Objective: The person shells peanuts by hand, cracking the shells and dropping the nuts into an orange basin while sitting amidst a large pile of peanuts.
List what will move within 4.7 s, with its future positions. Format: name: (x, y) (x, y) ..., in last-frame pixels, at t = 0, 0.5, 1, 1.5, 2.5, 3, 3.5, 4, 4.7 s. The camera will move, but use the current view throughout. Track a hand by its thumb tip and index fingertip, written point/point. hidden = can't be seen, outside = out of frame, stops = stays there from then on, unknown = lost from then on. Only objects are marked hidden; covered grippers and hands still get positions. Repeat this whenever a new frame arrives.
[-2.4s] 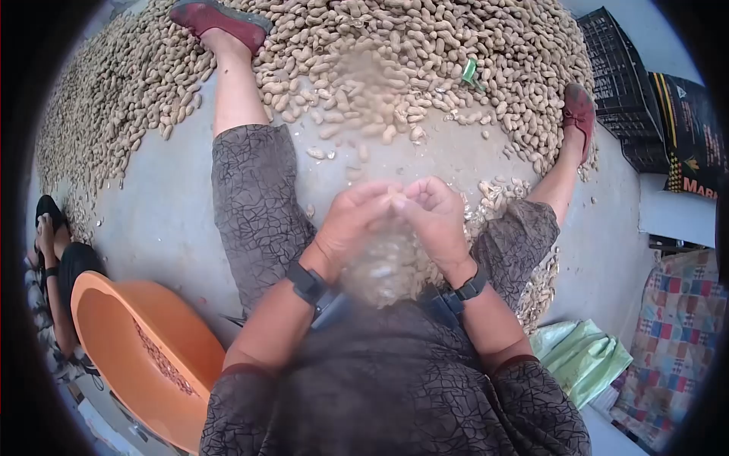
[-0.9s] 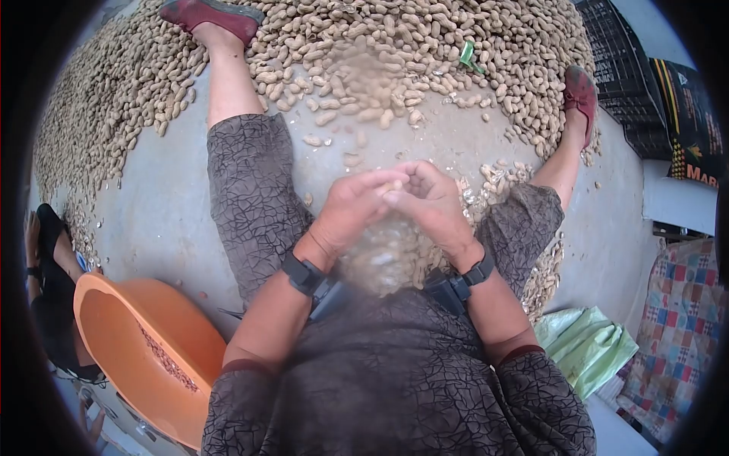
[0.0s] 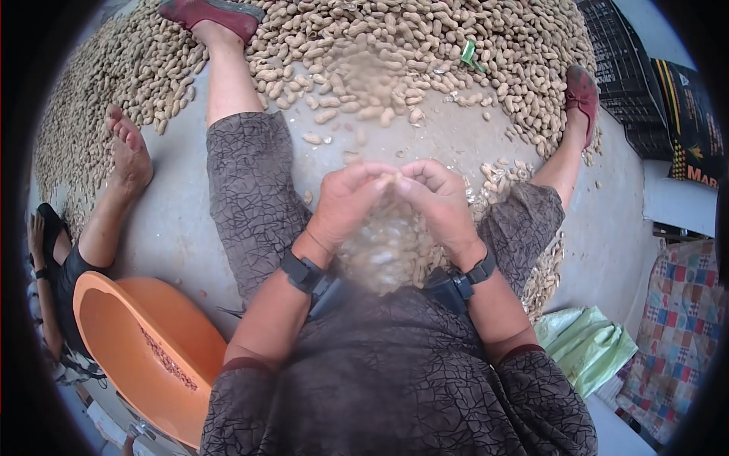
left hand: (385, 181)/(394, 171) (380, 178)/(389, 173) (379, 177)/(388, 179) (380, 178)/(386, 181) (381, 183)/(383, 208) (375, 174)/(383, 205) (390, 189)/(376, 201) (392, 199)/(375, 199) (387, 189)/(382, 199)
right hand: (398, 186)/(396, 177) (393, 187)/(394, 179) (390, 193)/(396, 190) (396, 187)/(397, 182) (387, 186)/(387, 201) (387, 185)/(388, 198) (399, 178)/(393, 205) (396, 186)/(387, 211) (394, 182)/(388, 212)

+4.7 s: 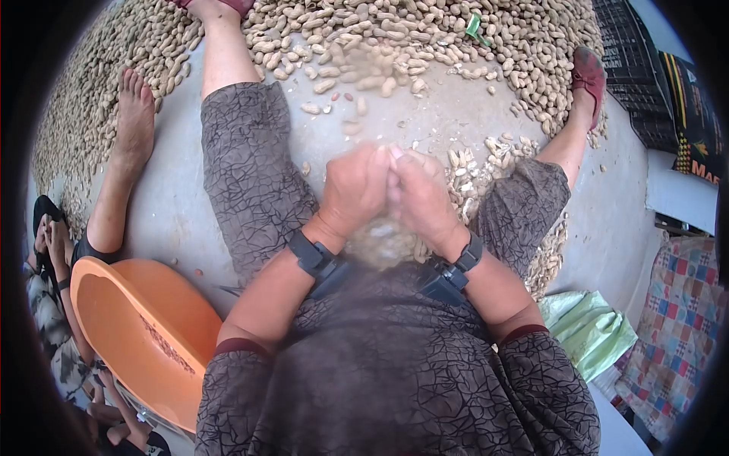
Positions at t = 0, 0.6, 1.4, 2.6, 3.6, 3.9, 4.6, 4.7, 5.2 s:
peanut in shell: hidden hidden hidden hidden (396, 169) (405, 184) (398, 179) (395, 180) (409, 184)
left hand: (389, 155)/(383, 166) (368, 143)/(374, 148) (372, 149)/(382, 145) (373, 145)/(388, 153) (386, 174)/(383, 177) (405, 200)/(389, 191) (382, 168)/(383, 174) (377, 169)/(381, 171) (397, 182)/(405, 178)
right hand: (396, 148)/(390, 180) (383, 166)/(382, 166) (388, 159)/(388, 150) (421, 137)/(419, 138) (398, 179)/(393, 183) (408, 189)/(402, 199) (404, 187)/(399, 195) (403, 187)/(397, 195) (412, 187)/(410, 191)

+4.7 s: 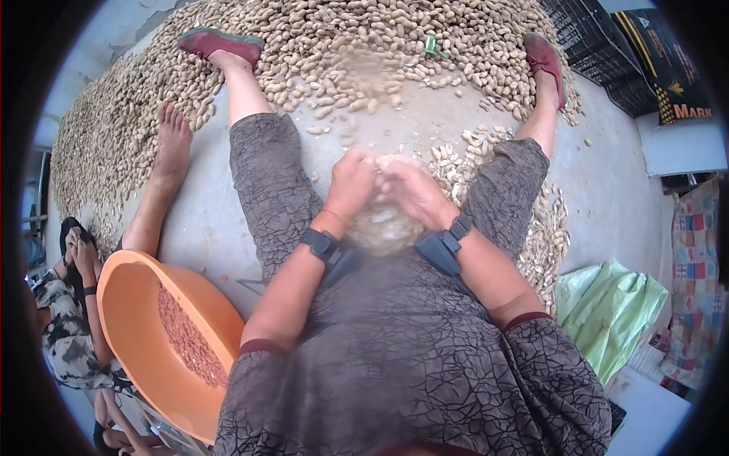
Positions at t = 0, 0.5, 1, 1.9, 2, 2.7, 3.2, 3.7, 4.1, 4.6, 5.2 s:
left hand: (367, 160)/(371, 163) (379, 160)/(385, 156) (376, 163)/(377, 166) (364, 161)/(370, 168) (361, 162)/(370, 169) (370, 166)/(375, 172) (364, 166)/(370, 172) (372, 171)/(376, 171) (374, 171)/(380, 170) (377, 177)/(383, 176) (375, 174)/(376, 175)

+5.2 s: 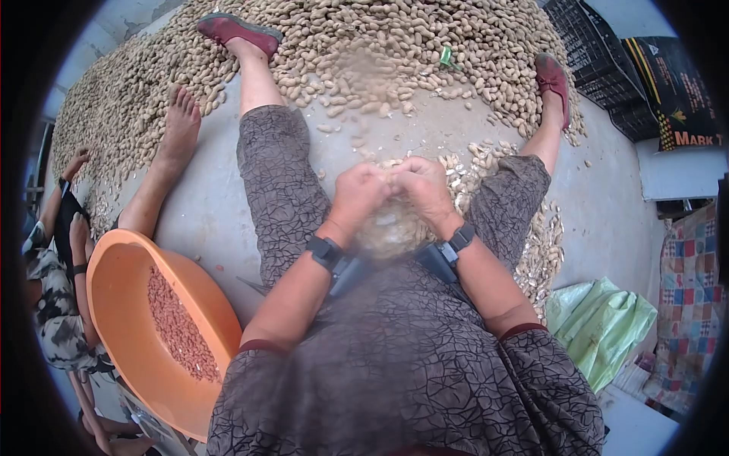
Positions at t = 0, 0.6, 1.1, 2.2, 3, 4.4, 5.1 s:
peanut in shell: hidden hidden hidden hidden (369, 139) (387, 165) (389, 166)
left hand: (384, 177)/(385, 177) (373, 168)/(375, 169) (386, 176)/(391, 180) (349, 149)/(361, 151) (348, 151)/(354, 148) (385, 181)/(389, 178) (388, 184)/(382, 186)
right hand: (395, 178)/(390, 177) (398, 175)/(392, 173) (396, 180)/(394, 179) (391, 151)/(394, 152) (368, 137)/(370, 141) (384, 168)/(390, 173) (387, 171)/(392, 181)

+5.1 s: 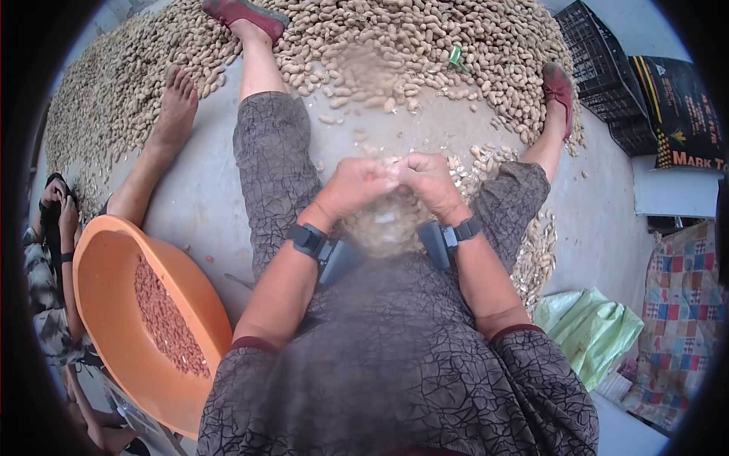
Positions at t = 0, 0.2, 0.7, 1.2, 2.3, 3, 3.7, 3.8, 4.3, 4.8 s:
peanut in shell: (394, 164) (392, 165) (391, 163) (386, 156) (376, 165) (386, 166) (388, 166) (387, 167) (391, 168) (385, 170)
left hand: (391, 182)/(386, 184) (393, 181)/(389, 181) (387, 169)/(390, 171) (383, 159)/(397, 162) (367, 147)/(380, 166) (385, 163)/(391, 170) (385, 168)/(386, 175) (385, 166)/(384, 172) (389, 171)/(386, 171) (380, 160)/(379, 165)
right hand: (393, 169)/(396, 180) (391, 168)/(393, 178) (397, 161)/(393, 167) (402, 155)/(391, 152) (384, 180)/(386, 178) (390, 173)/(393, 172) (390, 180)/(394, 173) (390, 181)/(393, 177) (393, 182)/(394, 179) (397, 170)/(394, 175)

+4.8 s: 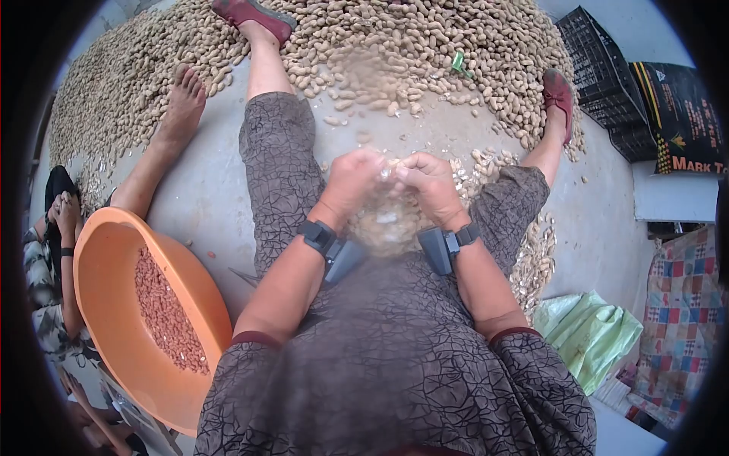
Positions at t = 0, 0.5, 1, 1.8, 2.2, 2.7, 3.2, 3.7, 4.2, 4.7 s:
peanut in shell: hidden hidden hidden (388, 103) (389, 143) (386, 153) (388, 158) (393, 161) stops
left hand: (383, 160)/(383, 165) (381, 160)/(390, 174) (362, 138)/(371, 150) (367, 145)/(378, 149) (366, 146)/(378, 150) (377, 152)/(383, 160) (379, 153)/(388, 160) (391, 169)/(405, 154) (386, 175)/(405, 165) (392, 174)/(408, 159)
right hand: (400, 170)/(397, 175) (387, 175)/(388, 177) (403, 140)/(403, 134) (391, 113)/(390, 113) (391, 132)/(388, 131) (395, 146)/(388, 145) (393, 160)/(383, 156) (392, 163)/(372, 163) (392, 162)/(382, 163) (391, 162)/(380, 167)

